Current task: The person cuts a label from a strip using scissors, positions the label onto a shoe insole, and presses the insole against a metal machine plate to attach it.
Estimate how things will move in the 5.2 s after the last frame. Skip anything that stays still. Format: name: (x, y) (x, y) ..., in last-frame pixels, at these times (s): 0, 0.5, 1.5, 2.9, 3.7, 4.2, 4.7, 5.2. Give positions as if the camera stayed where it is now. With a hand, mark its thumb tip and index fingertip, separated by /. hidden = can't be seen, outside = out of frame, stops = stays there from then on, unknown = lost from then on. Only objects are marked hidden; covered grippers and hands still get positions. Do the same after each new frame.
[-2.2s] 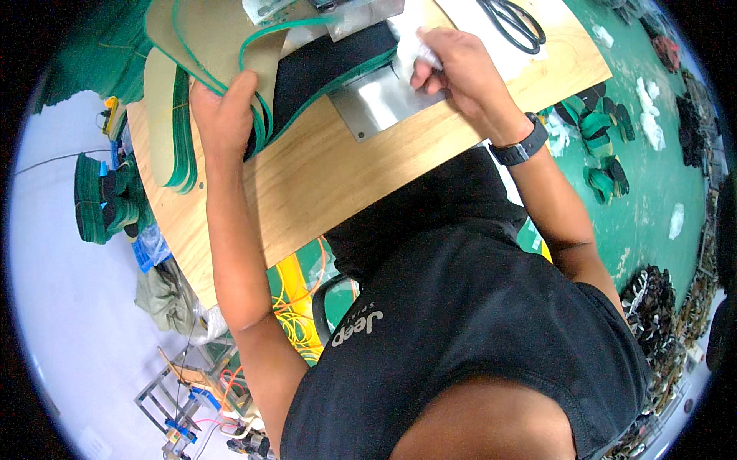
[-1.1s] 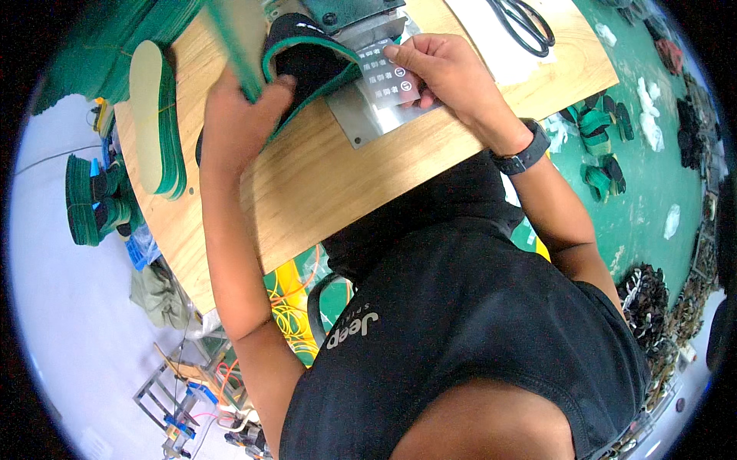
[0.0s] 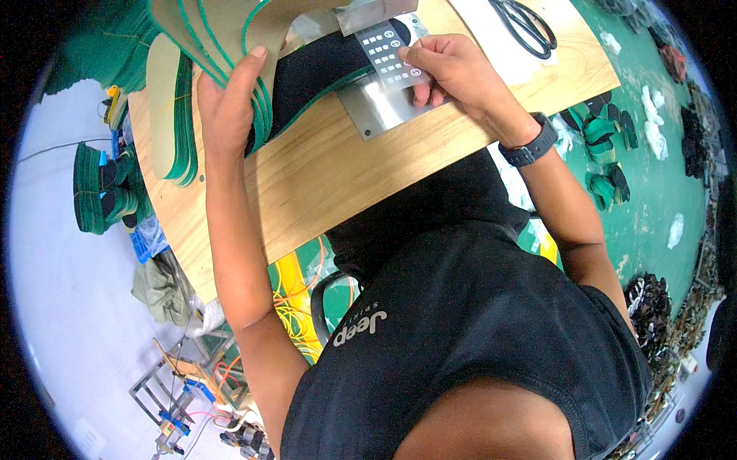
stack of black and green insoles: (276, 80) (296, 72) (276, 78) (271, 79) (279, 71) (309, 59) (269, 81) (266, 84)
short clear label strip: (389, 55) (392, 66) (384, 52) (384, 49) (383, 58) (408, 50) (380, 55) (376, 50)
left hand: (256, 53)/(258, 41) (310, 69)/(284, 38) (259, 66)/(256, 50) (260, 66)/(255, 50) (275, 77)/(261, 48) (314, 88)/(283, 35) (259, 74)/(249, 60) (254, 76)/(243, 65)
right hand: (400, 51)/(410, 73) (401, 51)/(407, 76) (402, 53)/(412, 78) (402, 51)/(412, 74) (401, 55)/(409, 78) (422, 43)/(418, 59) (402, 57)/(407, 70) (410, 50)/(415, 70)

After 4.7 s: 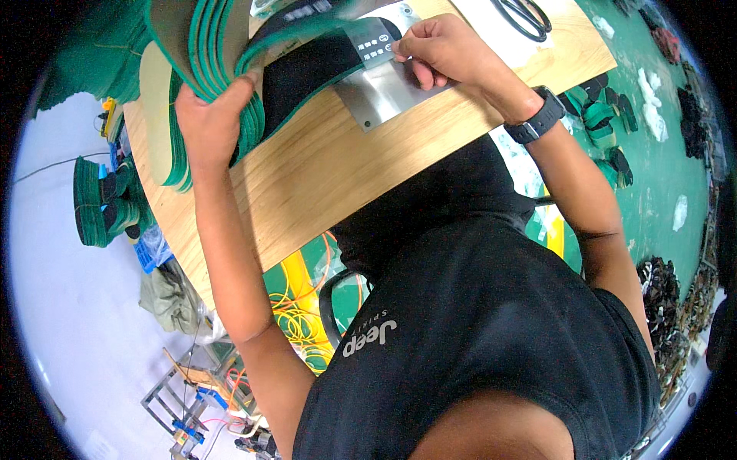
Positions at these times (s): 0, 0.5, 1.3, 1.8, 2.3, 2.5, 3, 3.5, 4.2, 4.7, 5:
stack of black and green insoles: (263, 78) (260, 82) (291, 52) (301, 61) (270, 75) (246, 89) (250, 95) (256, 93) (255, 86) (256, 90) (254, 92)
short clear label strip: (373, 46) (369, 41) (364, 36) (359, 29) hidden hidden hidden hidden hidden hidden hidden
small clear single label piece: hidden hidden hidden hidden hidden hidden (423, 3) (359, 42) (366, 34) stops
left hand: (252, 72)/(241, 59) (247, 75)/(235, 64) (302, 77)/(258, 33) (316, 84)/(280, 30) (264, 79)/(249, 62) (223, 77)/(213, 72) (238, 79)/(228, 72) (242, 82)/(234, 77) (241, 74)/(233, 72) stops
right hand: (395, 47)/(401, 60) (403, 39)/(410, 58) (403, 58)/(398, 35) (386, 35)/(395, 34) outside (460, 20)/(461, 11) outside/(444, 0) (387, 59)/(386, 52) (385, 63)/(394, 53) (386, 63)/(379, 39) (401, 78)/(391, 49)

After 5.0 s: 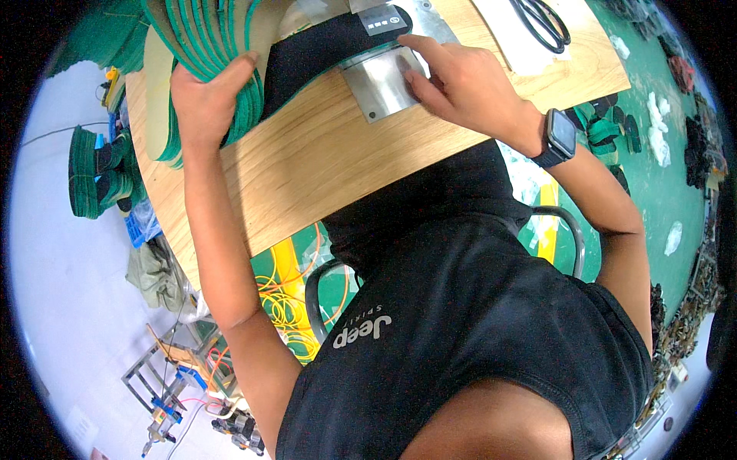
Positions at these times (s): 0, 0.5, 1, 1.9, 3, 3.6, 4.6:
stack of black and green insoles: (259, 71) (259, 72) (266, 60) (267, 49) (285, 61) stops
left hand: (248, 54)/(240, 52) (234, 55)/(228, 49) (254, 58)/(237, 42) (255, 58)/(238, 32) (205, 52)/(167, 29) (261, 135)/(275, 62) (365, 34)/(380, 2)
right hand: (413, 71)/(405, 41) (422, 84)/(414, 59) (426, 101)/(420, 79) (385, 78)/(372, 45) outside unknown

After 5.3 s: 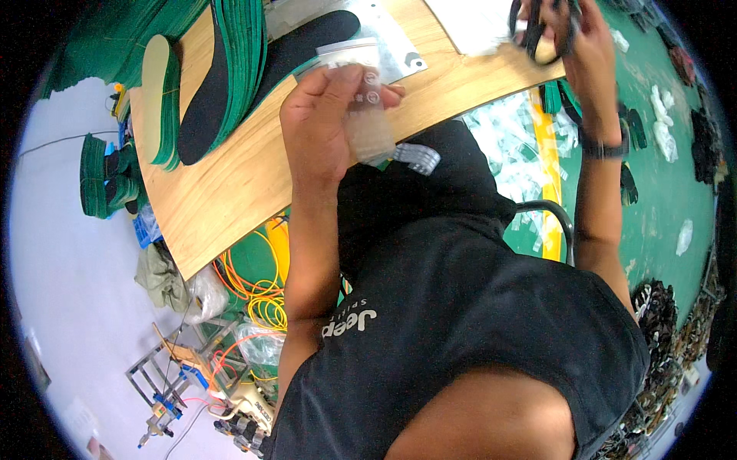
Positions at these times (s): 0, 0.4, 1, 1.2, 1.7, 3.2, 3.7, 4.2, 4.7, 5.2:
stack of black and green insoles: (236, 71) (236, 71) (236, 71) (236, 71) (236, 71) (236, 71) (236, 71) (236, 71) (236, 71) (261, 51)
long clear label strip: (364, 106) (353, 106) (336, 113) (351, 118) (357, 121) (392, 141) (449, 126) (404, 118) (354, 111) (340, 102)
black scissors: (544, 23) (457, 135) (447, 108) (444, 107) (450, 111) (478, 147) (555, 58) (529, 1) stops
left hand: (350, 69)/(370, 69) (339, 82)/(358, 79) (319, 87)/(339, 87) (335, 83)/(351, 83) (348, 86)/(361, 89) (392, 116)/(399, 124) (438, 125)/(435, 120) (398, 104)/(396, 97) (270, 100)/(178, 48) (281, 75)/(245, 36)
right hand: (545, 2)/outside (443, 183)/(430, 118) (463, 164)/(432, 93) (467, 167)/(436, 92) (466, 165)/(434, 99) (474, 188)/(462, 125) (534, 35)/(543, 15) (464, 81)/(462, 58) (381, 120)/(382, 115) (355, 93)/(364, 99)

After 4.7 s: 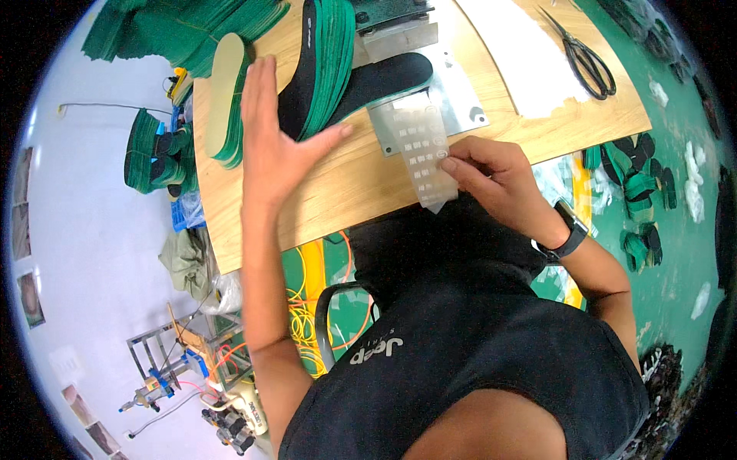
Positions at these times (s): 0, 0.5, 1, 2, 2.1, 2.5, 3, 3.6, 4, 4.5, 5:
stack of black and green insoles: (328, 80) (341, 75) (328, 76) (306, 87) (304, 88) (305, 88) (307, 86) (310, 86) (311, 85) (311, 86) (310, 118)
long clear label strip: (424, 152) (412, 144) (426, 130) (434, 137) (434, 137) (435, 135) (436, 134) (436, 135) (437, 141) (429, 136) (483, 120)
left hand: (347, 125)/(267, 54) (354, 100)/(324, 54) (335, 88)/(307, 35) (298, 84)/(285, 70) (299, 86)/(286, 72) (302, 89)/(289, 73) (307, 88)/(292, 72) (308, 87)/(291, 72) (309, 89)/(293, 72) (318, 96)/(298, 67) (283, 144)/(271, 111)
right hand: (447, 165)/(447, 160) (425, 134)/(430, 141) (427, 90)/(436, 108) (429, 92)/(438, 113) (429, 93)/(438, 113) (431, 93)/(440, 113) (430, 92)/(440, 114) (433, 94)/(442, 114) (431, 93)/(441, 114) (428, 101)/(440, 120) outside/(474, 3)

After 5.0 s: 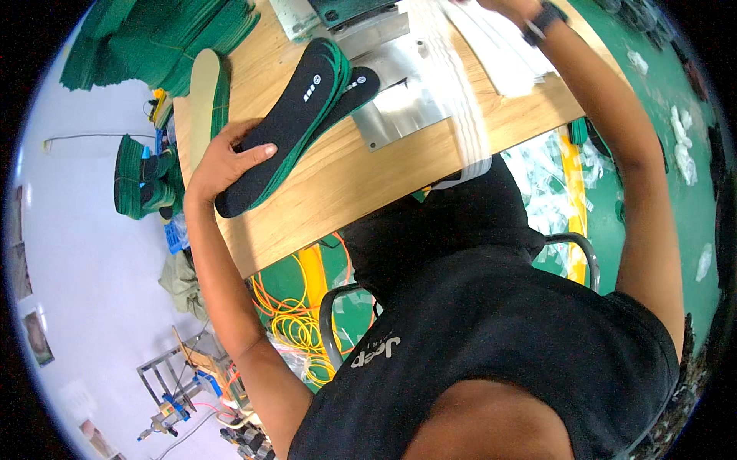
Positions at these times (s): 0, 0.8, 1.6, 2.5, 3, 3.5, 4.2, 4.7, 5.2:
stack of black and green insoles: (294, 124) (295, 173) (416, 64) (574, 24) (574, 34) stops
bundle of tan-backed green insoles: (208, 103) (208, 103) (208, 103) (206, 117) (193, 131) (276, 139) (259, 189) (235, 178) (319, 152)
long clear label strip: (466, 109) (482, 127) stops
left hand: (269, 151)/(254, 121) (276, 231)/(232, 185) (166, 161)/(154, 152) (206, 111)/(205, 121) (197, 122)/(193, 123) (245, 157)/(267, 120) (270, 183)/(286, 142) (186, 250)/(168, 182) (284, 202)/(239, 165)
right hand: outside (330, 183)/(297, 150) (459, 105)/(461, 29) outside outside (330, 193)/(319, 176) (401, 171)/(356, 135) (287, 203)/(272, 131) (387, 149)/(372, 100)

